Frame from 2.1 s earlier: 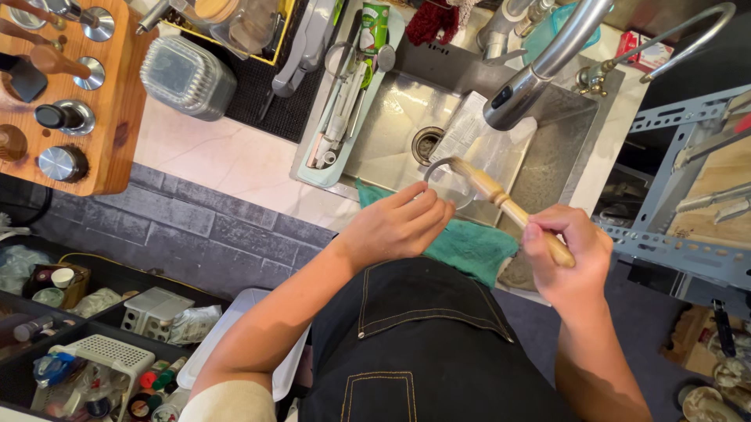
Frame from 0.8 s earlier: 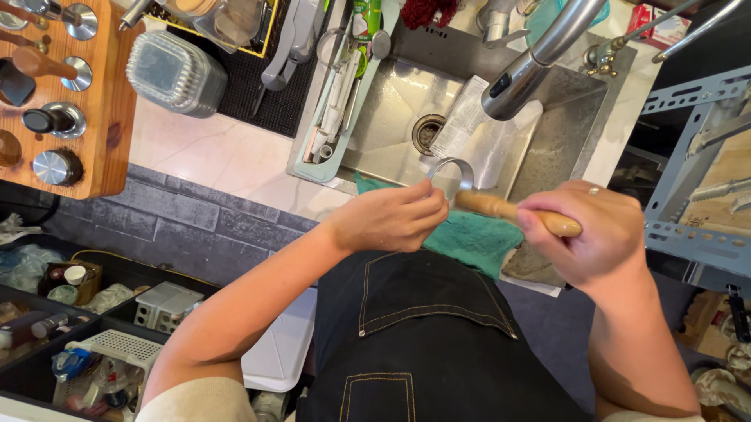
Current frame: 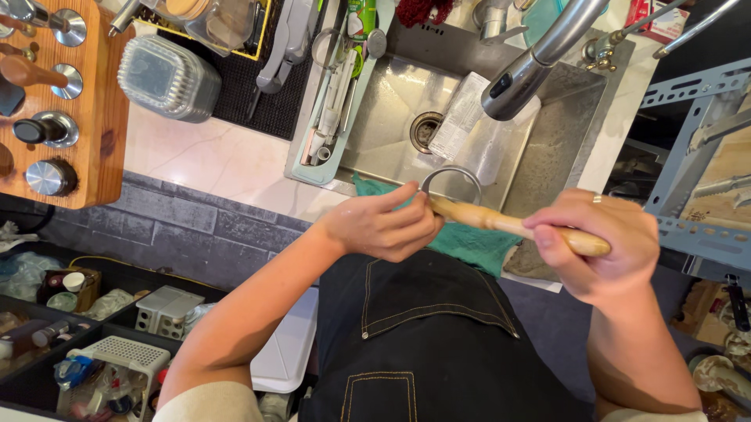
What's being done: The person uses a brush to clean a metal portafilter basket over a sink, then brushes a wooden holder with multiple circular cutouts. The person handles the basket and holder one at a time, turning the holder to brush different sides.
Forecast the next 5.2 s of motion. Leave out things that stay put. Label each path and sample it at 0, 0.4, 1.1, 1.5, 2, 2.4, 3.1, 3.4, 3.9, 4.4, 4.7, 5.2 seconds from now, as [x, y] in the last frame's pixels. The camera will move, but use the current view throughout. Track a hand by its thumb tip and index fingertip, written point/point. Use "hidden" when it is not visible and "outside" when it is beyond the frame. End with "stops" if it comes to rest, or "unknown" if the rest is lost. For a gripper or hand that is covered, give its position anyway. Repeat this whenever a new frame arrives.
wooden-handled brush: [514, 225] [507, 206] [413, 199] [286, 144] [239, 171] [221, 178] [320, 184] [472, 207] [613, 258] [588, 221] [583, 206] [580, 193]
metal dosing ring: [452, 193] [443, 193] [315, 202] [87, 191] [2, 159] stops
black and silver coffee distributor: [50, 177] [50, 177] [50, 177] [50, 177] [50, 177] [50, 177] [44, 168] [146, 185] [520, 188] [515, 179] [503, 173] [506, 178]
left hand: [424, 222]/[439, 207] [418, 225]/[435, 205] [331, 224]/[326, 226] [152, 219]/[140, 206] [55, 180]/[48, 164] [138, 195]/[95, 156] [109, 179]/[63, 150] [178, 192]/[174, 160] [484, 194]/[495, 163] [490, 195]/[499, 158] [477, 197]/[485, 160] [479, 199]/[490, 161]
right hand: [535, 217]/[537, 215] [521, 213]/[524, 207] [426, 187]/[434, 183] [304, 158]/[315, 147] [241, 179]/[260, 169] [219, 187]/[242, 179] [331, 198]/[345, 196] [495, 216]/[499, 207] [657, 275]/[642, 267] [614, 221]/[606, 214] [599, 215]/[593, 207] [596, 214]/[597, 199]

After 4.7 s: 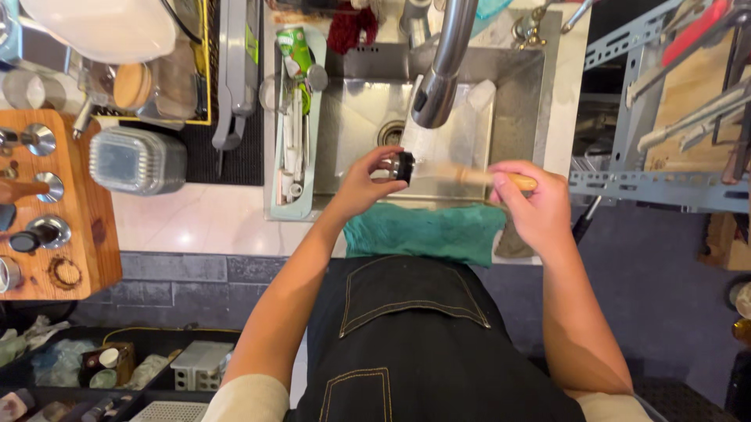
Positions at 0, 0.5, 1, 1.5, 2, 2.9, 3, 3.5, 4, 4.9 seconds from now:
wooden-handled brush: [481, 177] [467, 168] [460, 192] [461, 164] [441, 182] [422, 187] [431, 199] [425, 177] [426, 180] [437, 190]
black and silver coffee distributor: [401, 166] [397, 173] [395, 172] [391, 159] [385, 159] [382, 186] [382, 186] [379, 181] [374, 180] [371, 177]
left hand: [403, 191]/[402, 154] [400, 193]/[401, 155] [398, 188]/[394, 149] [379, 155]/[386, 144] [376, 152]/[378, 155] [384, 179]/[380, 175] [383, 178]/[380, 174] [381, 175]/[372, 173] [371, 170]/[366, 174] [362, 172]/[364, 178]
right hand: [495, 181]/[491, 175] [486, 182]/[484, 168] [474, 194]/[471, 186] [480, 181]/[478, 168] [454, 199]/[454, 184] [445, 201]/[426, 182] [447, 208]/[427, 194] [443, 199]/[427, 176] [440, 204]/[425, 177] [445, 196]/[437, 182]

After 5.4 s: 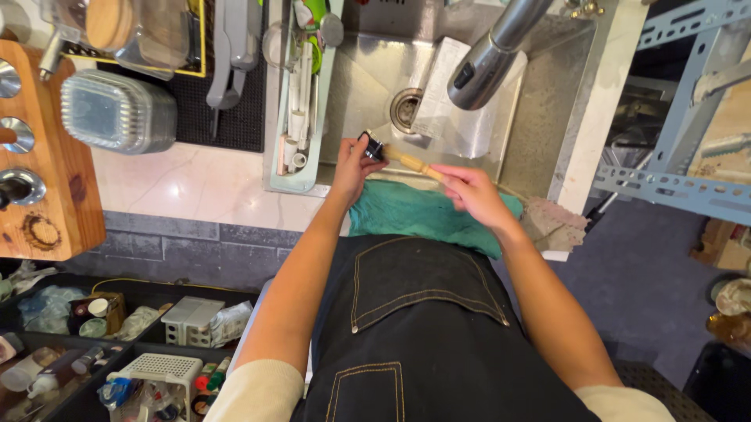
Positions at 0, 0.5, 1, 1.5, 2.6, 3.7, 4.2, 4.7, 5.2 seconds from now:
wooden-handled brush: [429, 171] [435, 171] [437, 165] [437, 169] [449, 165] [443, 163] [436, 171] [428, 162] [428, 153]
black and silver coffee distributor: [372, 147] [375, 146] [375, 144] [377, 149] [387, 140] [388, 146] [387, 148] [377, 151] [373, 147]
left hand: [363, 136]/[364, 143] [362, 136]/[364, 142] [364, 137]/[365, 142] [370, 138]/[367, 140] [398, 155]/[378, 129] [398, 160]/[382, 134] [385, 148]/[385, 134] [362, 135]/[381, 151] [356, 132]/[390, 152]
right hand: [446, 179]/[432, 169] [449, 176]/[438, 168] [451, 171]/[439, 165] [453, 169]/[438, 163] [460, 169]/[448, 163] [454, 174]/[439, 162] [452, 178]/[438, 167] [442, 167]/[430, 153] [445, 165]/[436, 152]

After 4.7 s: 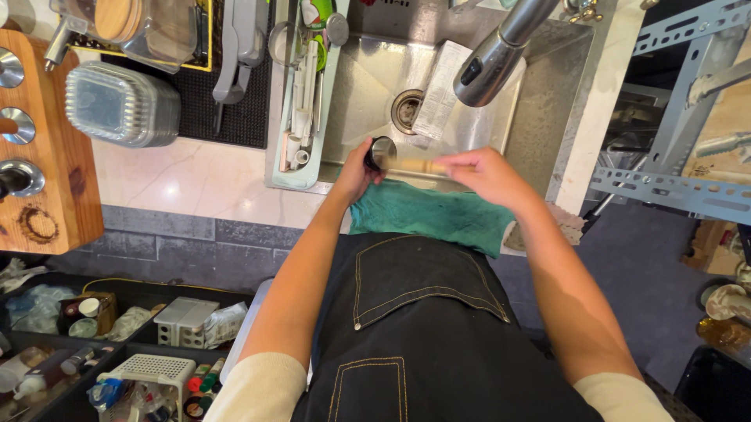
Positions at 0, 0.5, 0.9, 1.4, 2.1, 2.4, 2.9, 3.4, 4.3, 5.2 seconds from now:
wooden-handled brush: [432, 166] [432, 157] [440, 159] [434, 162] [453, 154] [445, 159] [449, 153] [447, 157] [502, 149] [491, 157]
black and silver coffee distributor: [380, 155] [376, 150] [382, 148] [377, 155] [376, 156] [375, 156] [374, 159] [377, 160] [396, 152] [418, 162]
left hand: [366, 139]/[384, 155] [360, 136]/[393, 156] [364, 134]/[397, 146] [359, 144]/[394, 159] [355, 143]/[387, 159] [354, 143]/[384, 160] [353, 144]/[387, 165] [360, 141]/[393, 166] [399, 168]/[392, 134] [423, 187]/[420, 143]
right hand: [446, 171]/[434, 158] [449, 170]/[440, 156] [457, 164]/[451, 152] [458, 172]/[451, 158] [464, 164]/[459, 150] [462, 166]/[456, 155] [463, 163]/[458, 149] [466, 167]/[458, 154] [526, 150]/[521, 147] [503, 149]/[504, 151]

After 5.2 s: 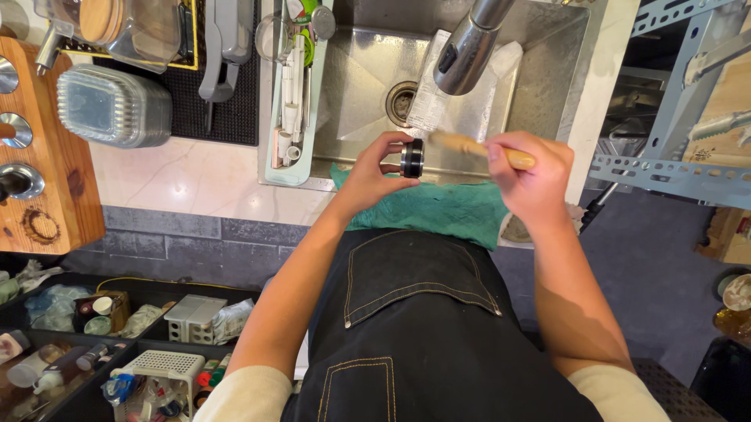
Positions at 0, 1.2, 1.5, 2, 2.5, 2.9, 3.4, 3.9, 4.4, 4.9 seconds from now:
wooden-handled brush: [481, 150] [468, 144] [471, 169] [476, 185] [474, 173] [492, 145] [481, 153] [464, 165] [469, 166] [466, 158]
black and silver coffee distributor: [411, 158] [410, 162] [406, 159] [404, 157] [402, 157] [403, 159] [401, 159] [401, 155] [396, 151] [397, 150]
left hand: [417, 183]/[413, 140] [413, 186]/[412, 145] [411, 182]/[407, 137] [409, 181]/[404, 135] [408, 182]/[404, 136] [404, 186]/[404, 141] [401, 186]/[402, 144] [403, 182]/[398, 138] [402, 174]/[395, 132] [401, 170]/[394, 131]
right hand: [492, 142]/[494, 143] [476, 158]/[477, 148] [488, 185]/[487, 167] [488, 187]/[481, 176] [498, 176]/[486, 167] [523, 147]/[507, 144] [515, 147]/[499, 148] [498, 159]/[481, 159] [498, 169]/[487, 166] [496, 166]/[485, 161]

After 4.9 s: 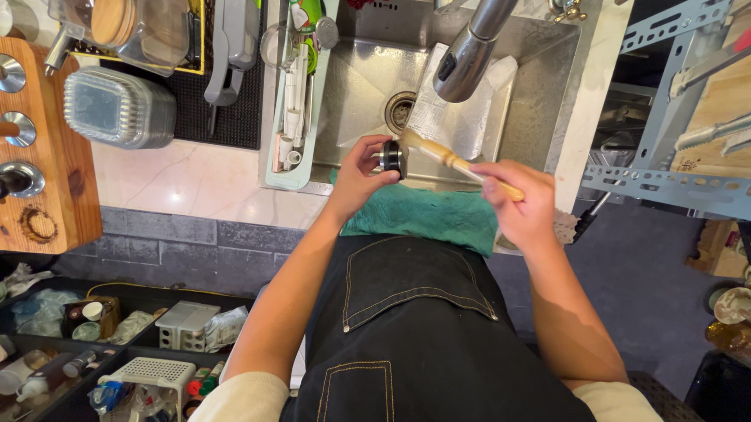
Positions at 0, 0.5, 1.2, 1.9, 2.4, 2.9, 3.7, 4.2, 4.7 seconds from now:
wooden-handled brush: [461, 165] [458, 180] [462, 166] [480, 167] [463, 176] [444, 189] [479, 178] [493, 175] [521, 146]
black and silver coffee distributor: [393, 158] [378, 148] [396, 149] [409, 161] [410, 161] [413, 158] [402, 160] [405, 157] [407, 168]
left hand: [397, 177]/[390, 140] [359, 141]/[372, 142] [388, 145]/[386, 144] [414, 184]/[410, 138] [409, 179]/[413, 139] [416, 180]/[412, 136] [412, 181]/[405, 137] [409, 178]/[405, 137] [407, 195]/[412, 145]
right hand: [490, 174]/[479, 169] [465, 183]/[462, 181] [484, 180]/[480, 172] [502, 164]/[495, 162] [473, 182]/[469, 177] [449, 195]/[446, 185] [509, 174]/[496, 173] [522, 172]/[508, 170] [556, 159]/[545, 153]

